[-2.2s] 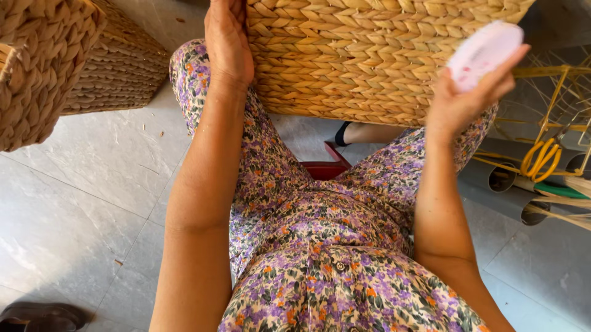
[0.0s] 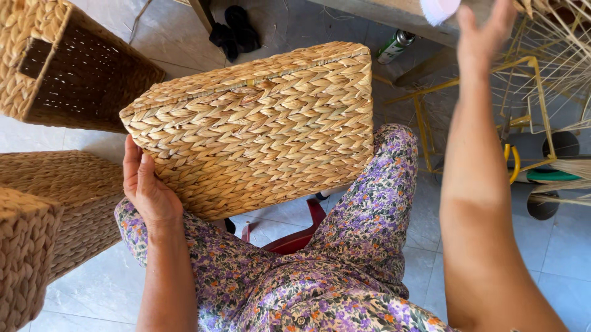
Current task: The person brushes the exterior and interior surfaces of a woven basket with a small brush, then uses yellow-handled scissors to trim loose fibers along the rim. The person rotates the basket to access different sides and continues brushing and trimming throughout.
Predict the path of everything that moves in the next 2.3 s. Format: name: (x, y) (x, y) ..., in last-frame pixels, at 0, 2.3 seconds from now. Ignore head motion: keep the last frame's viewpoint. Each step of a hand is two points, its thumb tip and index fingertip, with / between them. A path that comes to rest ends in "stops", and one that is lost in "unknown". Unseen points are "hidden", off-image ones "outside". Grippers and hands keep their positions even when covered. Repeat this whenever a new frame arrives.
yellow-handled scissors: (510, 159) (256, 136)

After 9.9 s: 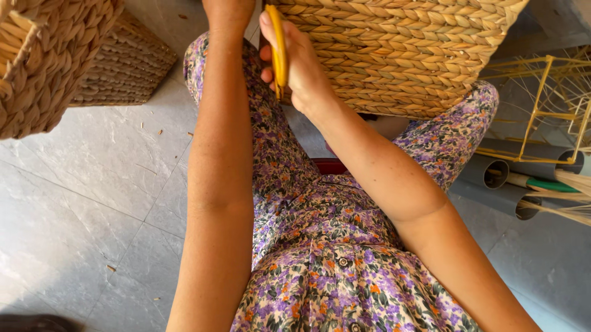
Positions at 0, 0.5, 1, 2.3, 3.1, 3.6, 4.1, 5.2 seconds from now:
rectangular woven basket: hidden hidden (342, 70) (318, 70) (329, 67) (323, 65) (333, 67) (352, 26)
yellow-handled scissors: (275, 51) (261, 44) (343, 115) (505, 135) (474, 133) (472, 131) (482, 136) (543, 135)
right hand: (267, 19)/(261, 34) (252, 24)/(249, 33) (324, 128)/(324, 103) (491, 134)/(515, 117) (454, 145)/(466, 123) (454, 145)/(463, 119) (474, 142)/(487, 124) (547, 34)/outside

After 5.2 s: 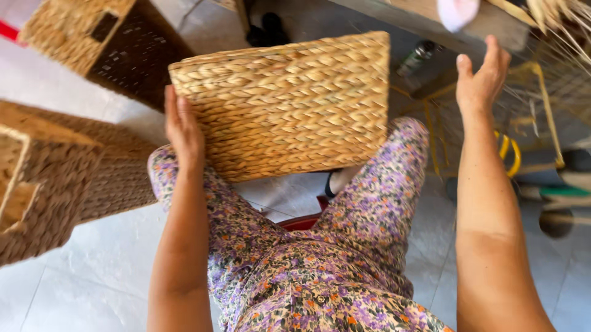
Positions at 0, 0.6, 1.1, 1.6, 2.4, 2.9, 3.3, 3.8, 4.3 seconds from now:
rectangular woven basket: (282, 106) (303, 93) (290, 93) (311, 85) (313, 92) (302, 91) (307, 91) (305, 90) (294, 93)
small pink oval brush: (458, 12) (416, 23) (380, 33) (218, 72) (218, 88) (327, 68) (243, 91) (297, 86) (356, 95)
left hand: (182, 97)/(169, 84) (195, 95)/(187, 85) (195, 82)/(189, 73) (200, 87)/(196, 75) (197, 88)/(190, 75) (196, 85)/(196, 73) (183, 81)/(197, 75) (181, 81)/(196, 76) (173, 85)/(197, 72)

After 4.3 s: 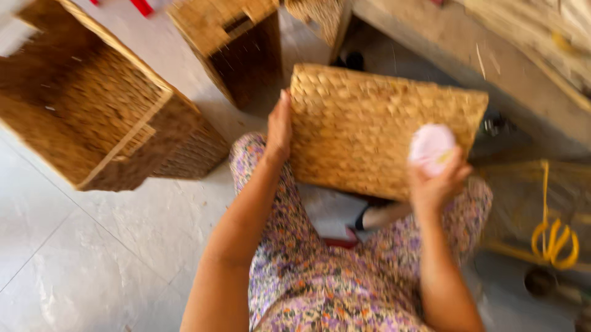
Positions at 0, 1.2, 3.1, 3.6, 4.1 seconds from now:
rectangular woven basket: (379, 131) (366, 162) (363, 157) (368, 156) (385, 147)
small pink oval brush: (432, 150) (309, 174) hidden (489, 164) (510, 169)
left hand: (283, 93)/(299, 88) (275, 109)/(293, 104) (283, 106)/(290, 92) (270, 107)/(294, 92) (262, 104)/(285, 112)
right hand: (416, 164)/(460, 144) (303, 190)/(329, 161) unknown

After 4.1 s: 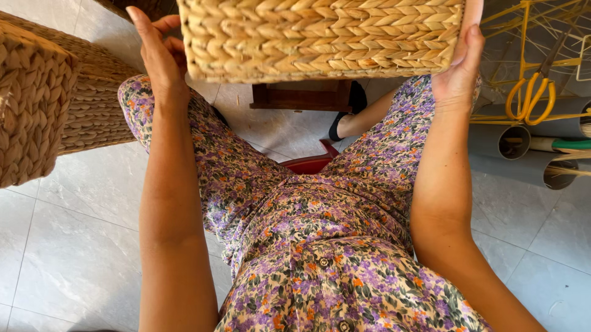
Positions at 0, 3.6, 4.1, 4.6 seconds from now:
rectangular woven basket: (319, 37) (265, 34) (266, 58) (252, 92)
yellow-handled scissors: (534, 89) (534, 89) (534, 89) (549, 109)
left hand: (139, 19)/(184, 22) (164, 92)/(119, 37) (151, 92)/(134, 71) (143, 98)/(123, 79)

